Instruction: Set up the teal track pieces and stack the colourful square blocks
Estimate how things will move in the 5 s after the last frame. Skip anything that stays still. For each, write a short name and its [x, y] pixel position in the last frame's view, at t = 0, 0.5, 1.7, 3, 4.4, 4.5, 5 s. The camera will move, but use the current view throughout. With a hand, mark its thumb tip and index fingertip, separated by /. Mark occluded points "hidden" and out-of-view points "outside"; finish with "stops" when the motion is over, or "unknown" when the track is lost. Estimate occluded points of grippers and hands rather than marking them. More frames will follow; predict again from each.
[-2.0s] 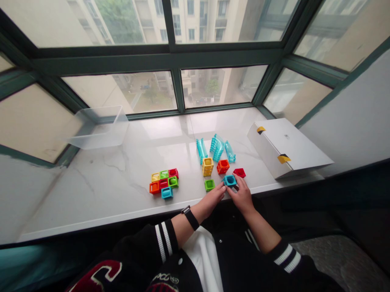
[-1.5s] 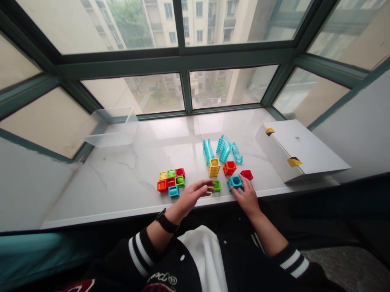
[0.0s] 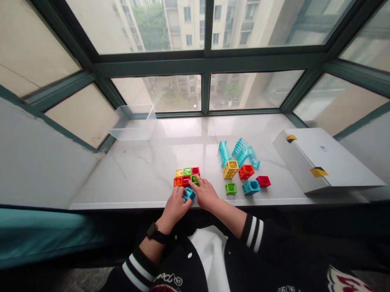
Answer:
blue square block: [189, 195] [191, 188] [238, 188] [261, 185] [256, 183] stops
left hand: [189, 198]/[187, 196] [188, 191]/[187, 185] [234, 194]/[231, 184] [250, 192]/[250, 183] [250, 191]/[250, 184] [250, 191]/[249, 183] [221, 188]/[223, 187]
right hand: [197, 195]/[189, 182] [199, 198]/[194, 181] [235, 194]/[241, 178] [256, 190]/[264, 176] [252, 188]/[260, 175] [252, 188]/[260, 175] [251, 189]/[265, 175]

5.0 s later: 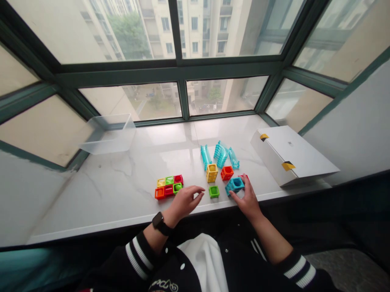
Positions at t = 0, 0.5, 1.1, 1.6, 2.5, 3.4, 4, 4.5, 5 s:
green square block: [177, 187] [177, 187] [180, 193] [184, 199] [196, 194] [201, 207] [214, 193] stops
left hand: [202, 194]/[204, 192] [165, 182]/[166, 177] [177, 183]/[176, 183] [176, 184]/[176, 184] [189, 201]/[190, 188] [200, 204]/[199, 203] [209, 197]/[206, 186] [214, 196]/[212, 187] [213, 197]/[212, 188]
right hand: [232, 190]/[243, 174] [201, 195]/[195, 192] [182, 205]/[178, 198] [188, 205]/[186, 204] [200, 200]/[200, 185] [207, 213]/[200, 200] [219, 198]/[215, 185] [219, 194]/[212, 183] [219, 193]/[211, 184]

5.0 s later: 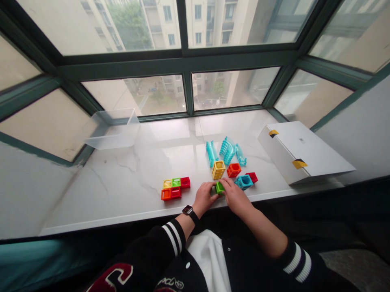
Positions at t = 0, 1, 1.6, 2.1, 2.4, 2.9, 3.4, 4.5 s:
red square block: [185, 182] [185, 182] [185, 182] [185, 182] [192, 187] [193, 187] [193, 193] [200, 191]
left hand: [219, 194]/[218, 185] [218, 195]/[218, 185] [211, 194]/[209, 184] [178, 184]/[179, 180] [183, 187]/[185, 182] [186, 188]/[185, 182] [181, 185]/[180, 180] [196, 195]/[193, 188]
right hand: [226, 191]/[217, 181] [225, 195]/[220, 179] [220, 192]/[215, 180] [198, 202]/[193, 194] [196, 203]/[192, 189] [195, 193]/[192, 191] [199, 197]/[195, 195] [200, 200]/[207, 181]

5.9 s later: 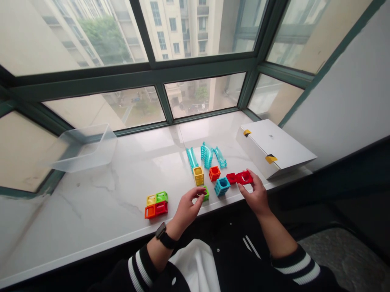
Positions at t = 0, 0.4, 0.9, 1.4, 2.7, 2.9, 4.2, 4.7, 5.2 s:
red square block: [244, 178] [241, 177] [235, 175] stops
red square block: [161, 208] [161, 208] [161, 208] [161, 208] [161, 208] [161, 208] [170, 209] [174, 209] [174, 205]
left hand: [204, 196]/[206, 191] [200, 195]/[203, 191] [174, 194]/[174, 192] [168, 193]/[168, 192] [155, 196]/[156, 193] [154, 197]/[156, 194] [164, 197]/[167, 194] [164, 197]/[167, 194] [159, 199]/[162, 193]
right hand: [240, 184]/[247, 170] [237, 181]/[243, 170] [232, 179]/[236, 168] [229, 180]/[235, 169] [228, 182]/[235, 170] [233, 184]/[240, 170] [175, 215]/[172, 213] [182, 211]/[181, 213] [180, 209]/[181, 209]

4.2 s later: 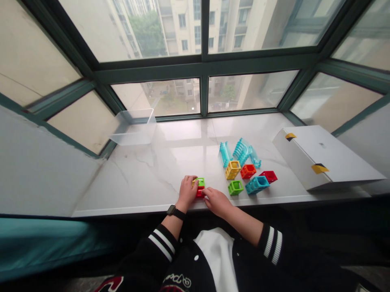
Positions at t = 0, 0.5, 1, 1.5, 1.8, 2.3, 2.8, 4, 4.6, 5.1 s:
red square block: [200, 193] [207, 193] [211, 189] [211, 191] [215, 192] [219, 191] [262, 176] [274, 171] stops
left hand: [197, 181]/[198, 179] [196, 181]/[198, 180] [196, 180]/[198, 177] [208, 189]/[205, 183] [212, 191]/[210, 187] [215, 191]/[214, 187] [205, 183]/[205, 180] [202, 177]/[201, 178] stops
right hand: [205, 199]/[202, 197] [214, 197]/[214, 198] [218, 193]/[218, 193] [216, 198]/[217, 185] [215, 198]/[216, 182] [216, 198]/[217, 180] [252, 184]/[261, 166] [267, 175]/[273, 166] [265, 176]/[273, 167] [265, 179]/[274, 168]

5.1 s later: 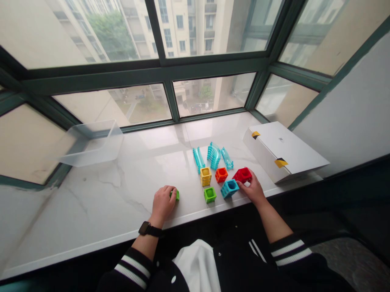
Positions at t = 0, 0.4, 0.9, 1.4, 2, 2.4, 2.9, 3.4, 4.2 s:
green square block: [177, 195] [177, 195] [177, 195] [177, 199] [182, 204] [182, 203] [186, 205] [189, 208] [201, 197]
left hand: [175, 190]/[176, 191] [175, 190]/[177, 191] [167, 189]/[170, 188] [170, 193]/[174, 196] [168, 192]/[172, 192] [184, 208]/[178, 199] [180, 204]/[184, 202] [185, 208]/[186, 203] [201, 204]/[197, 193]
right hand: [237, 181]/[245, 168] [262, 183]/[274, 170] [184, 208]/[177, 200] [182, 206]/[177, 198] [189, 212]/[186, 207] [192, 217]/[185, 208] [193, 213]/[189, 197] [197, 212]/[189, 200] [205, 202]/[199, 187]

